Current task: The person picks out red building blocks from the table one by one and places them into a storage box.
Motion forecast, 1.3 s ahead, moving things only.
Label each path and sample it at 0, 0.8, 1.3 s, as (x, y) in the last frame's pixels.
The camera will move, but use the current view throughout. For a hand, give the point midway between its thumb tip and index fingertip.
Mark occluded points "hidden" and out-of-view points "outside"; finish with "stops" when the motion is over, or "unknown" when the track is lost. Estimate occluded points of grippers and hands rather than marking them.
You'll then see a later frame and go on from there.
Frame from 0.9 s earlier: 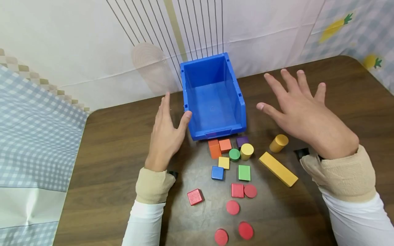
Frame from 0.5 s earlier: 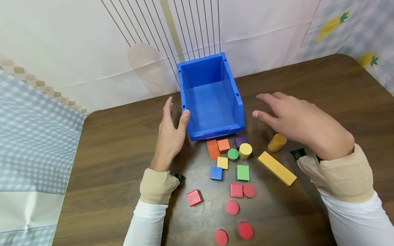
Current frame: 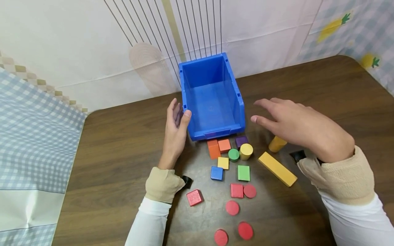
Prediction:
left hand: (184, 104) (191, 108) (195, 111)

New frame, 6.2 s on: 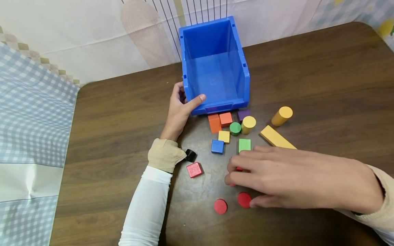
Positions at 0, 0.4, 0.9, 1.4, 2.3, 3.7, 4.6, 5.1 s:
right hand: (243, 197) (246, 208) (247, 208) (244, 205) (236, 207) (236, 202) (239, 192) (245, 186)

